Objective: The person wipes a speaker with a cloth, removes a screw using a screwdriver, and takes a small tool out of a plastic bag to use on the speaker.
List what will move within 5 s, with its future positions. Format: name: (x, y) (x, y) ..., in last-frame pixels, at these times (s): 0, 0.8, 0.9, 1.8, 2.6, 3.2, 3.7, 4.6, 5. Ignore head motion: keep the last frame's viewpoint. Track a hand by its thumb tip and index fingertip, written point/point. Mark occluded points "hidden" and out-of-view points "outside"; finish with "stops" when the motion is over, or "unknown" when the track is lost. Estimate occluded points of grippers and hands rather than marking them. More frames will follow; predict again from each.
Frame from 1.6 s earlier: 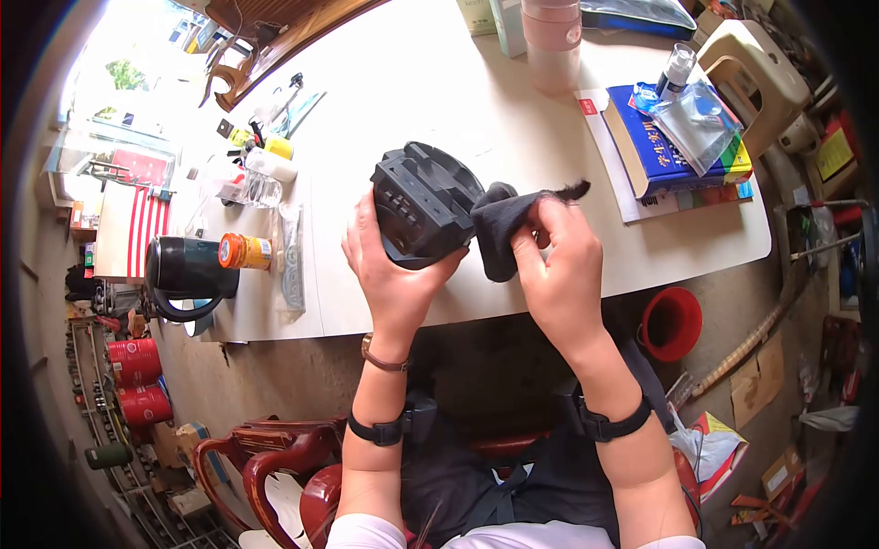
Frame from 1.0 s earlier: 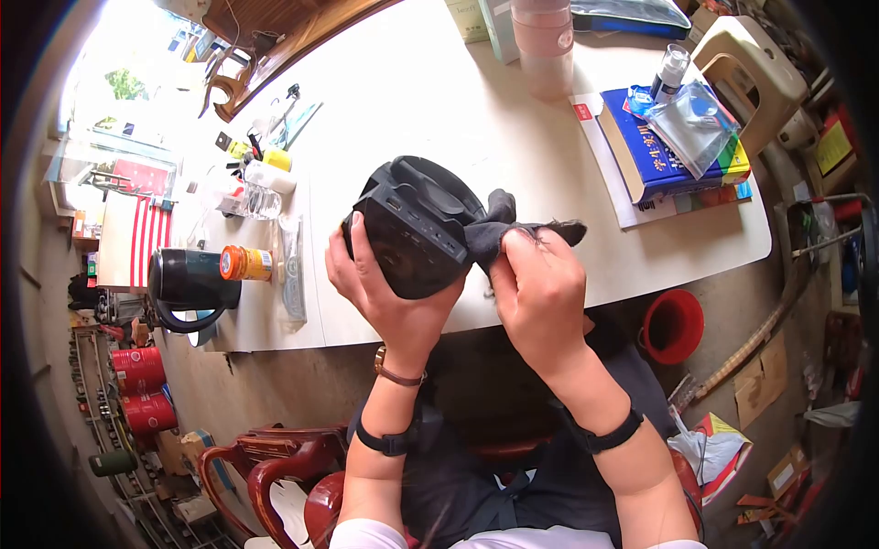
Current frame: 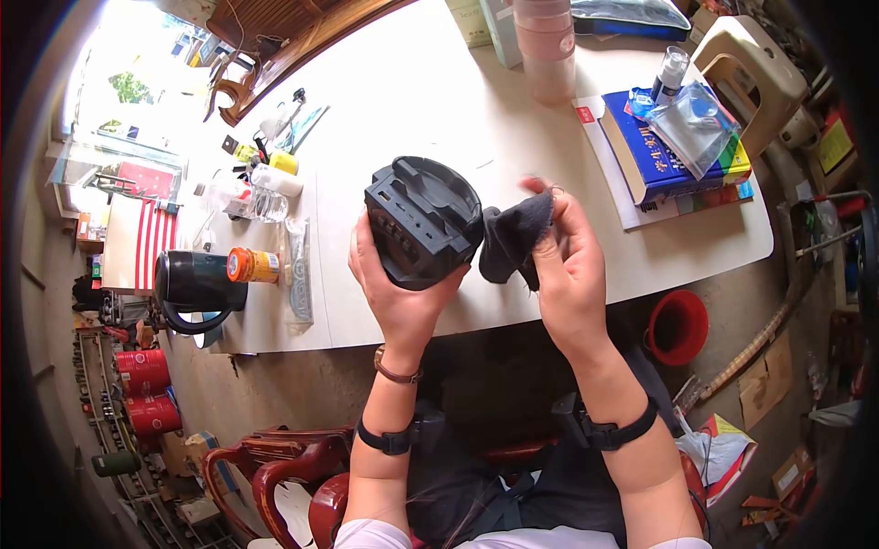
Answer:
black portable speaker: (423, 222) (420, 229) (422, 232) (422, 230) (421, 231) (434, 264) (446, 275) (437, 264) (443, 272)
dark cleaning cloth: (512, 236) (492, 272) (490, 263) (499, 253) (489, 257) (487, 299) (508, 305) (490, 287) (500, 282)
left hand: (457, 264)/(364, 213) (457, 259)/(356, 225) (456, 261)/(355, 229) (462, 264)/(362, 219) (452, 265)/(368, 221) (459, 306)/(419, 230) (465, 319)/(444, 240) (455, 308)/(415, 229) (460, 312)/(428, 235)
right hand: (528, 220)/(523, 208) (500, 253)/(513, 255) (493, 260)/(504, 260) (501, 248)/(515, 244) (502, 265)/(506, 267) (498, 266)/(500, 269) (515, 249)/(523, 259) (501, 256)/(507, 263) (507, 251)/(514, 251)

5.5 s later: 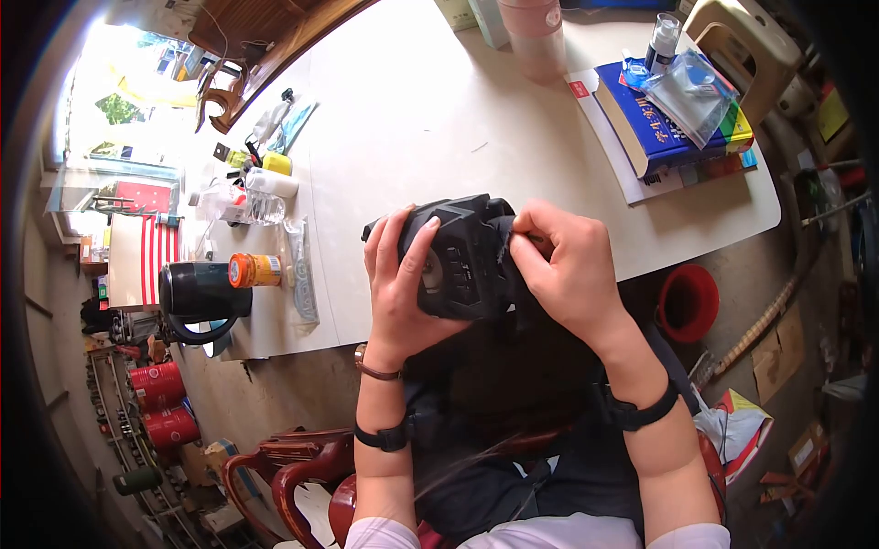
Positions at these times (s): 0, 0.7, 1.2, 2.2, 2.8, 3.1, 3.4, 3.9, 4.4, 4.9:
black portable speaker: (449, 258) (447, 253) (447, 243) (457, 252) (447, 252) (443, 251) (445, 248) (438, 231) (437, 236) (459, 260)
dark cleaning cloth: (511, 261) (501, 251) (525, 247) (507, 231) (495, 235) (496, 258) (516, 265) (491, 247) (530, 284) (552, 266)
left hand: (474, 298)/(440, 221) (474, 297)/(429, 215) (466, 302)/(399, 209) (490, 300)/(435, 214) (480, 298)/(428, 215) (471, 299)/(415, 217) (469, 297)/(404, 214) (467, 281)/(397, 204) (460, 296)/(380, 215) (459, 348)/(417, 216)
right hand: (517, 238)/(521, 234) (516, 245)/(518, 244) (528, 221)/(525, 226) (512, 216)/(520, 218) (500, 227)/(508, 219) (503, 247)/(514, 238) (516, 237)/(520, 238) (497, 251)/(503, 247) (517, 232)/(523, 243) (546, 218)/(554, 231)

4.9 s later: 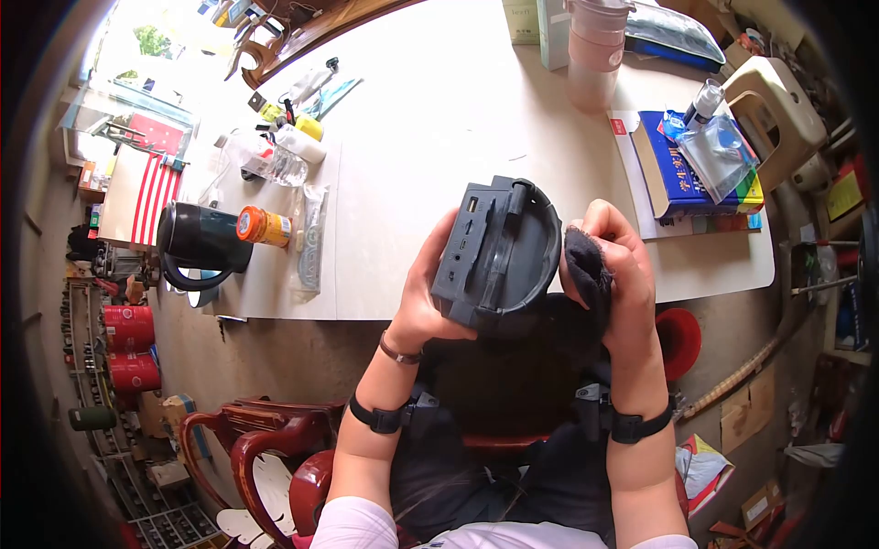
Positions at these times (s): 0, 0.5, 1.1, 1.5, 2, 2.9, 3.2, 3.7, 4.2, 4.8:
black portable speaker: (494, 255) (505, 276) (509, 250) (472, 210) (441, 216) (411, 228) (407, 232) (407, 233) (397, 231) (398, 233)
dark cleaning cloth: (588, 274) (577, 269) (565, 281) (565, 245) (554, 231) (469, 257) (462, 262) (451, 274) (424, 291) (426, 289)
left hand: (480, 337)/(460, 207) (468, 303)/(504, 242) (495, 310)/(472, 203) (484, 278)/(424, 181) (463, 274)/(390, 186) (465, 280)/(429, 268) (455, 283)/(437, 278) (435, 276)/(414, 277) (396, 264)/(389, 264) (400, 265)/(393, 269)
right hand: (593, 232)/(594, 246) (608, 219)/(600, 226) (601, 244)/(598, 233) (599, 192)/(589, 192) (570, 210)/(577, 182) (471, 257)/(478, 224) (462, 261)/(465, 232) (456, 236)/(470, 234) (429, 245)/(442, 247) (438, 232)/(454, 236)

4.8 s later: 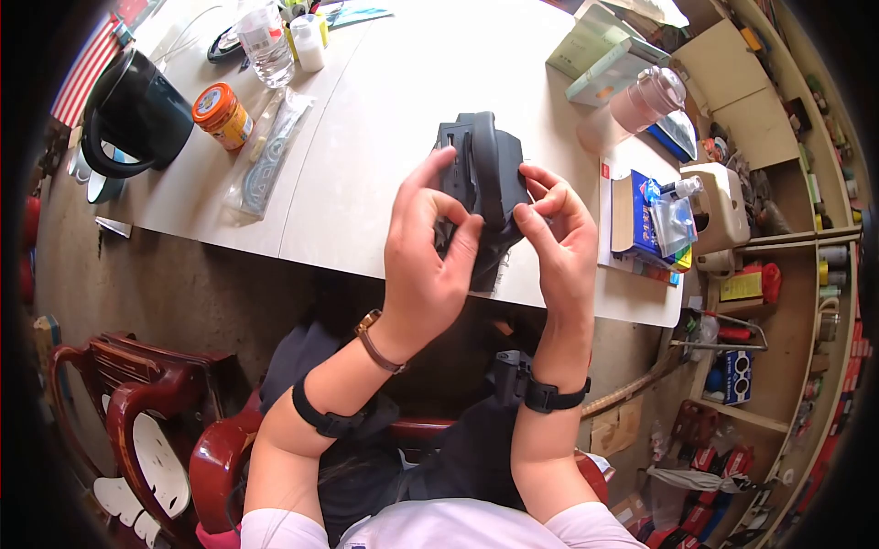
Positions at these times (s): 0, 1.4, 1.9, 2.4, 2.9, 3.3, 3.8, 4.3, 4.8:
black portable speaker: (479, 185) (475, 184) (493, 191) (495, 195) (486, 188) (474, 202) (479, 207) (496, 219) (483, 208)
dark cleaning cloth: (490, 253) (543, 248) (542, 250) (536, 240) (529, 229) (537, 223) (553, 234) (547, 239) (504, 250)
left hand: (472, 219)/(462, 220) (486, 233)/(444, 179) (489, 229)/(462, 147) (492, 245)/(483, 173) (479, 230)/(471, 157) (434, 207)/(436, 136) (443, 164)/(449, 150) (528, 267)/(510, 241) (484, 253)/(480, 240)
right hand: (524, 203)/(535, 212) (587, 207)/(585, 219) (562, 209)/(566, 208) (539, 199)/(548, 193) (534, 184)/(543, 181) (583, 197)/(572, 190) (549, 215)/(549, 201) (550, 232)/(540, 225) (520, 239)/(526, 229)

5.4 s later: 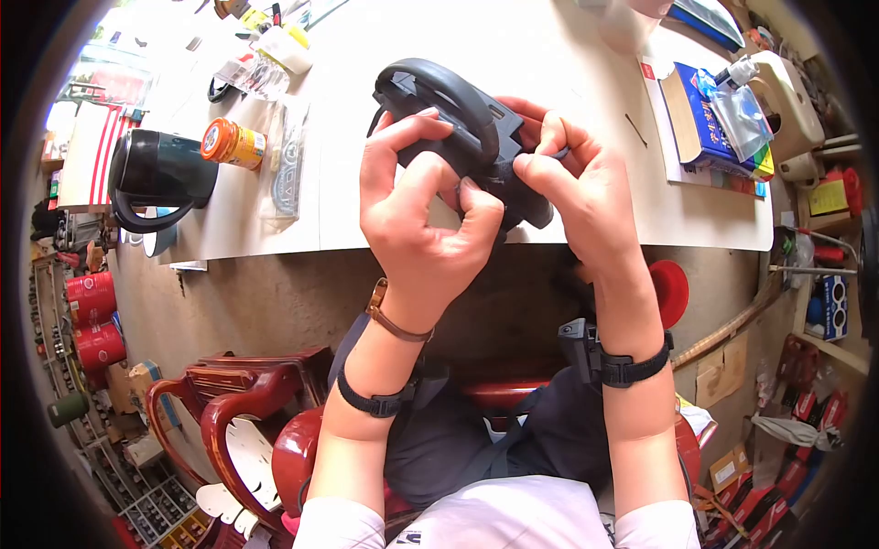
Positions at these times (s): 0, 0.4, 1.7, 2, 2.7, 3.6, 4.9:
black portable speaker: (450, 140) (443, 133) (419, 126) (432, 126) (418, 124) (401, 132) (450, 157)
dark cleaning cloth: (519, 196) (499, 202) (576, 152) (467, 163) (460, 157) (438, 105) (582, 54)
left hand: (463, 186)/(449, 199) (435, 161)/(422, 183) (407, 113)/(364, 55) (440, 104)/(384, 47) (401, 113)/(373, 55) (414, 121)/(344, 84) (456, 209)/(392, 108)
right hand: (514, 163)/(538, 171) (497, 156)/(524, 172) (624, 95)/(613, 117) (468, 154)/(494, 136) (472, 110)/(495, 122) (364, 54)/(400, 51) (622, 40)/(611, 22)

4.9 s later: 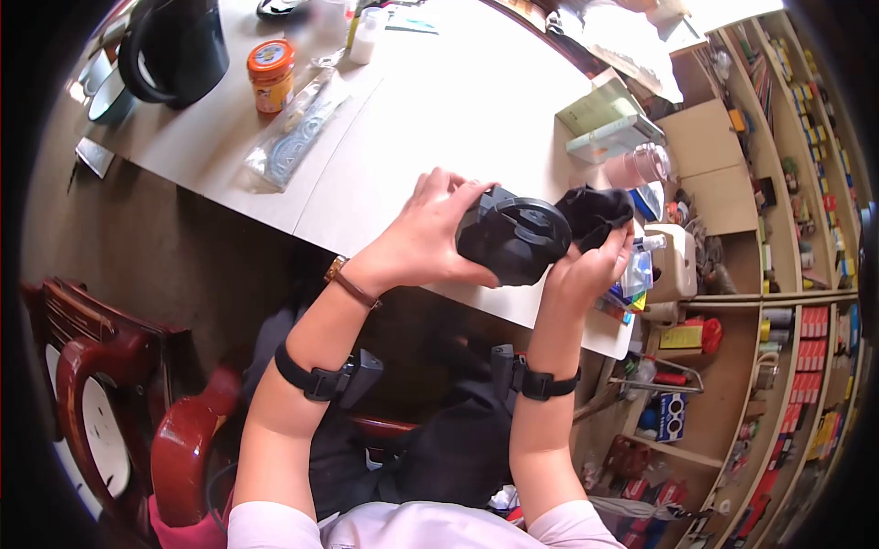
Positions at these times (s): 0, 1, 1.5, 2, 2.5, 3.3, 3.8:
black portable speaker: (511, 236) (514, 230) (512, 228) (513, 227) (515, 226) (518, 220) (517, 219)
dark cleaning cloth: (593, 215) (513, 278) (499, 277) (495, 278) (564, 279) (531, 270) (536, 271)
left hand: (490, 268)/(491, 182) (484, 266)/(480, 189) (487, 264)/(478, 190) (483, 267)/(478, 197) (487, 265)/(476, 192) stops
right hand: (620, 222)/(618, 209) (532, 261)/(526, 238) (516, 252)/(512, 234) (521, 251)/(514, 233) (588, 262)/(584, 251) (565, 245)/(564, 229) (571, 247)/(571, 232)

